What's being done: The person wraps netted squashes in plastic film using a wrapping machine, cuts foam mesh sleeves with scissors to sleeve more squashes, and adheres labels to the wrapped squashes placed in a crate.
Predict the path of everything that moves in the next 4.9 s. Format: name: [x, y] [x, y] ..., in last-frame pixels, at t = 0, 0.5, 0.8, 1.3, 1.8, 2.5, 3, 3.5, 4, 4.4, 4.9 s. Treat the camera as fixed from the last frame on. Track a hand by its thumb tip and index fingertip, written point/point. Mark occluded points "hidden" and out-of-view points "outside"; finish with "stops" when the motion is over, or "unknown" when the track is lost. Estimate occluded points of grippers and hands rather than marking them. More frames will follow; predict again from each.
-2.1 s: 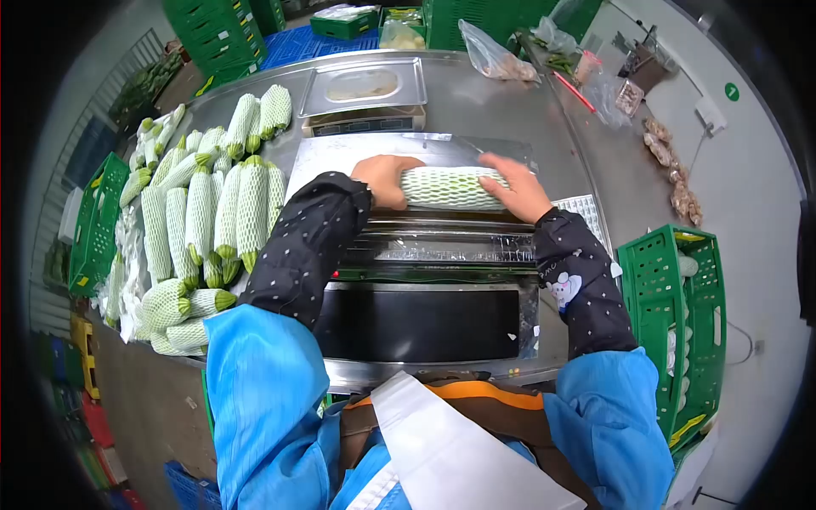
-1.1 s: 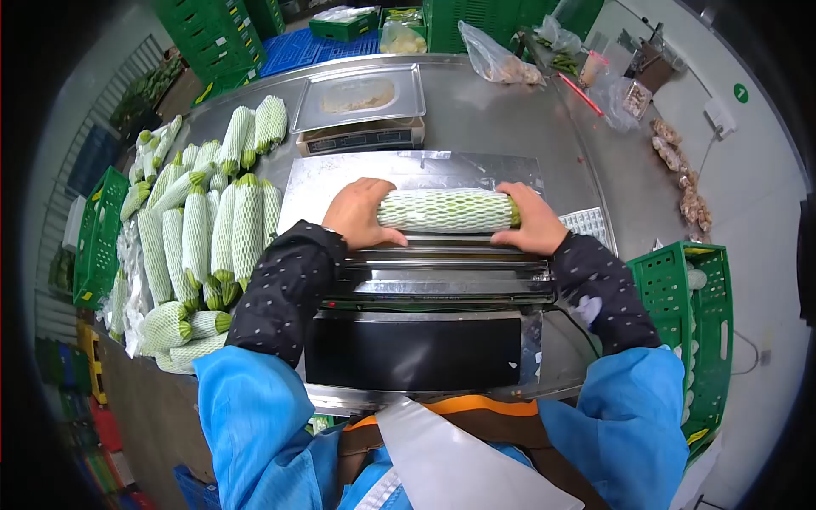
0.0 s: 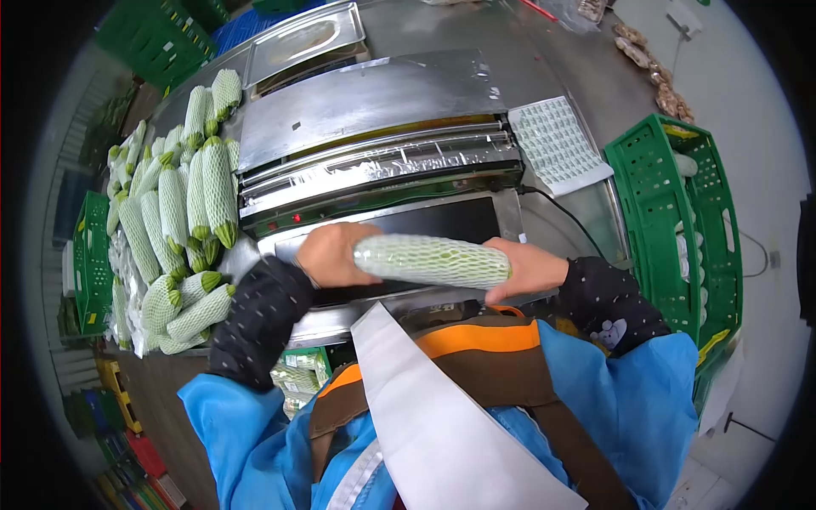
netted green squash: [433, 260] [625, 105] [724, 172] hidden hidden [691, 186] stops
netted green squash: [218, 190] [218, 190] [218, 190] [214, 190] [219, 181] [362, 106] [368, 102] [368, 104] [368, 99] [397, 204] [442, 249]
left hand: [375, 278]/[380, 240] [634, 164]/[601, 98] [563, 296]/[581, 271] [224, 234]/[204, 239] [228, 204]/[204, 209] [316, 137]/[317, 95] [322, 118]/[317, 98] [290, 172]/[310, 158] [334, 134]/[308, 94] [353, 240]/[335, 215] [395, 295]/[389, 263]
right hand: [486, 290]/[483, 263] [611, 192]/[601, 151] [719, 176]/[712, 167] [687, 171]/[689, 180] [699, 182]/[704, 172] [395, 92]/[382, 50] [419, 106]/[412, 74] [486, 139]/[475, 132] [430, 108]/[426, 64] [466, 217]/[461, 159] [508, 207]/[503, 203]

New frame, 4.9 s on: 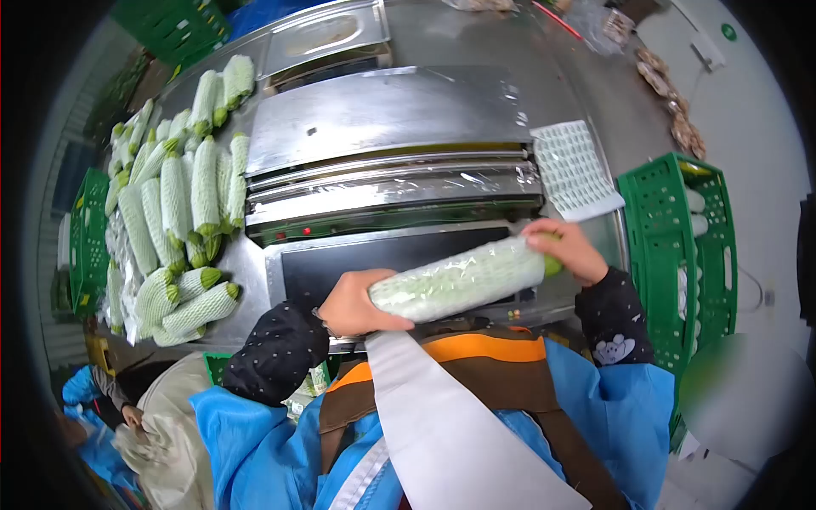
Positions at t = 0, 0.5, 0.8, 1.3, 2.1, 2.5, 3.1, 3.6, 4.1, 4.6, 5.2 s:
netted green squash: [459, 279] [635, 188] [729, 234] hidden hidden hidden hidden hidden hidden hidden hidden
large netted green squash: [176, 199] [176, 199] [176, 199] [176, 199] [169, 198] [161, 199] [350, 173] [389, 206] [405, 221] [376, 274] [400, 298]
left hand: [408, 322]/[403, 288] [607, 251]/[582, 184] [585, 289]/[613, 291] [299, 272]/[295, 262] [180, 215]/[151, 227] [147, 226]/[158, 222] [249, 230]/[313, 215] [344, 328]/[325, 217] [364, 276]/[359, 252] [246, 305]/[230, 298] [232, 277]/[240, 265]
right hand: [528, 243]/[522, 237] [619, 221]/[605, 193] [736, 234]/[727, 222] [695, 238]/[698, 239] [683, 197]/[693, 180] [681, 226]/[686, 212] [398, 89]/[351, 91] [453, 117]/[403, 119] [465, 132]/[413, 120] [357, 273]/[345, 229] [386, 308]/[364, 245]

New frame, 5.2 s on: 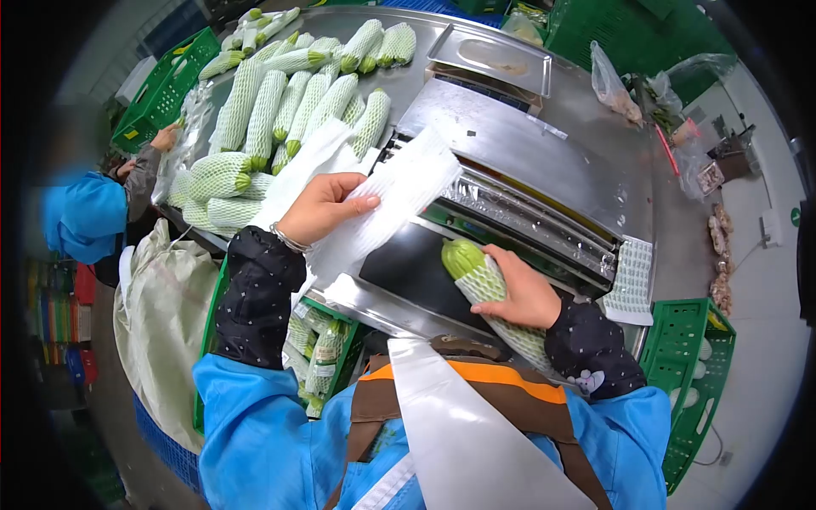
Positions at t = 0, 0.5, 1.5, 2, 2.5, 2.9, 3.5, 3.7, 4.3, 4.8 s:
large netted green squash: [500, 303] [516, 319] [516, 319] [516, 319] [516, 319] [516, 319] [538, 314] [527, 291] [523, 277] [509, 252]
white foam mesh sleeve: [386, 204] [498, 245] [425, 241] [496, 279] [482, 269] [481, 285] [518, 262] [512, 207] [509, 209] [465, 197]
left hand: [375, 202]/[381, 197] [500, 243]/[506, 217] [397, 249]/[408, 247] [451, 259]/[473, 275] [453, 251]/[474, 266] [474, 325]/[486, 321] [522, 297]/[515, 262] [526, 263]/[506, 211] [508, 225]/[517, 206] [476, 187]/[489, 180]
right hand: [477, 307]/[487, 248] [551, 211]/[554, 197] [461, 225]/[465, 216] [511, 227]/[494, 241] [539, 247]/[513, 224] [529, 286]/[518, 279] [542, 348]/[552, 298] [527, 359]/[536, 309] [547, 326]/[510, 302] [536, 308]/[538, 263]

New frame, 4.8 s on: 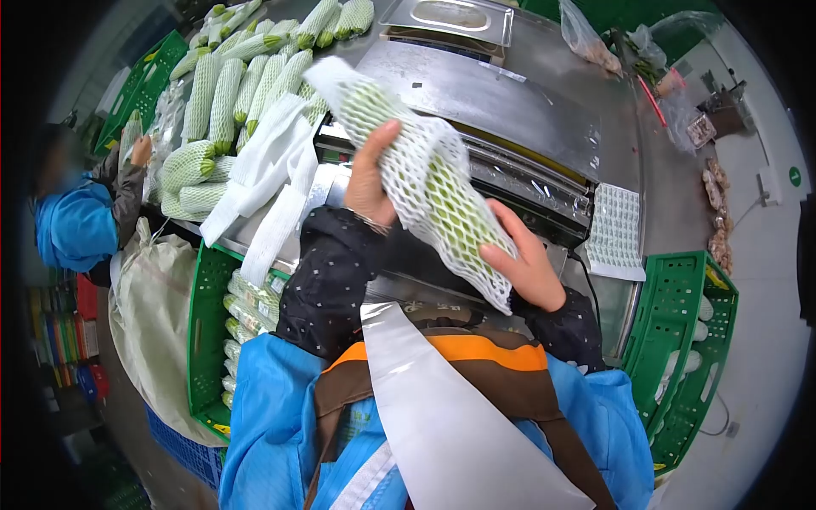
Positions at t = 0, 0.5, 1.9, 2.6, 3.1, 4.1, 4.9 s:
large netted green squash: [425, 185] [411, 169] [430, 185] [487, 108] stops
white foam mesh sleeve: [383, 138] [363, 133] [410, 151] [463, 102] [463, 97] [451, 95] [451, 95]
clear plastic wrapping film: hidden hidden hidden hidden hidden [469, 161] [481, 133]
left hand: [389, 125]/[411, 118] [375, 134]/[389, 120] [414, 157]/[419, 147] [450, 120]/[463, 76] [448, 90]/[460, 62] [394, 132]/[410, 126] [380, 64]/[385, 72]
right hand: [481, 252]/[484, 205] [472, 269]/[498, 180] [452, 287]/[481, 193] [521, 136]/[510, 86] [540, 134]/[535, 90] [575, 191]/[573, 193] [616, 146]/[610, 156]

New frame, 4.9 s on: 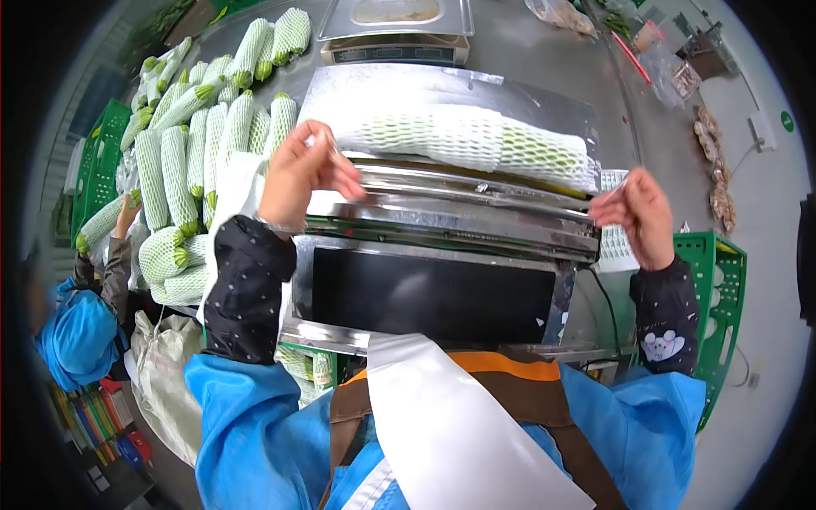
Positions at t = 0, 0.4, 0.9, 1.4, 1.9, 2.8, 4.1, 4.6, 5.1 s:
large netted green squash: [465, 139] [465, 139] [465, 139] [481, 136] [472, 300] [521, 253] hidden hidden hidden
white foam mesh sleeve: [421, 133] [421, 133] [421, 133] [450, 131] [449, 299] [516, 177] hidden hidden hidden
bunch of white foam mesh sleeves: [237, 185] [237, 185] [237, 185] [237, 185] [237, 185] [237, 185] [237, 185] [237, 185] [239, 242]
clear plastic wrapping film: [472, 204] [471, 225] [485, 138] [482, 154] [469, 291] [524, 266] hidden hidden hidden
left hand: [323, 129]/[332, 139] [266, 145]/[282, 144] [377, 80]/[378, 88] [430, 166]/[427, 100] [428, 328]/[425, 274] [544, 311]/[511, 237] [393, 291]/[385, 269] [195, 275]/[181, 269] [218, 241]/[209, 229]
right hand: [632, 180]/[624, 191] [674, 217]/[664, 225] [580, 131]/[579, 132] [529, 172]/[534, 119] [520, 328]/[521, 285] [539, 335]/[492, 312] [702, 324]/[704, 324] [706, 281]/[715, 269] [469, 262]/[454, 238]

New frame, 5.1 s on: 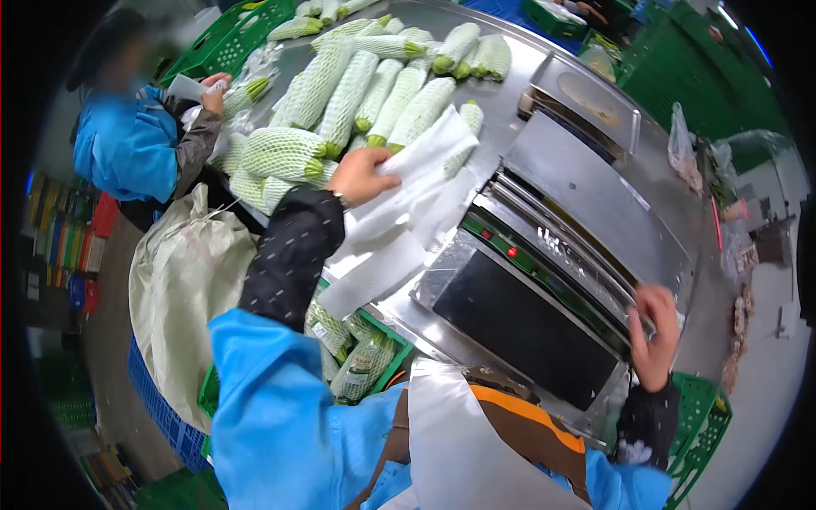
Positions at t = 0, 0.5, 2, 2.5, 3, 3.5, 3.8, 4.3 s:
bunch of white foam mesh sleeves: [408, 198] [509, 280] [460, 319] [375, 203] [451, 303] [527, 350] [580, 322] [542, 373]
left hand: [398, 183]/[391, 166] [527, 305]/[534, 285] [444, 348]/[456, 312] [317, 232]/[311, 214] [451, 338]/[478, 297] [548, 384]/[545, 370] [573, 311]/[568, 299] [564, 388]/[567, 383]
right hand: [633, 317]/[639, 297] [540, 285]/[541, 265] [518, 339]/[497, 323] [529, 334]/[522, 312] [511, 290]/[485, 265] [561, 345]/[568, 335] [592, 338]/[590, 335] [581, 435]/[575, 431]

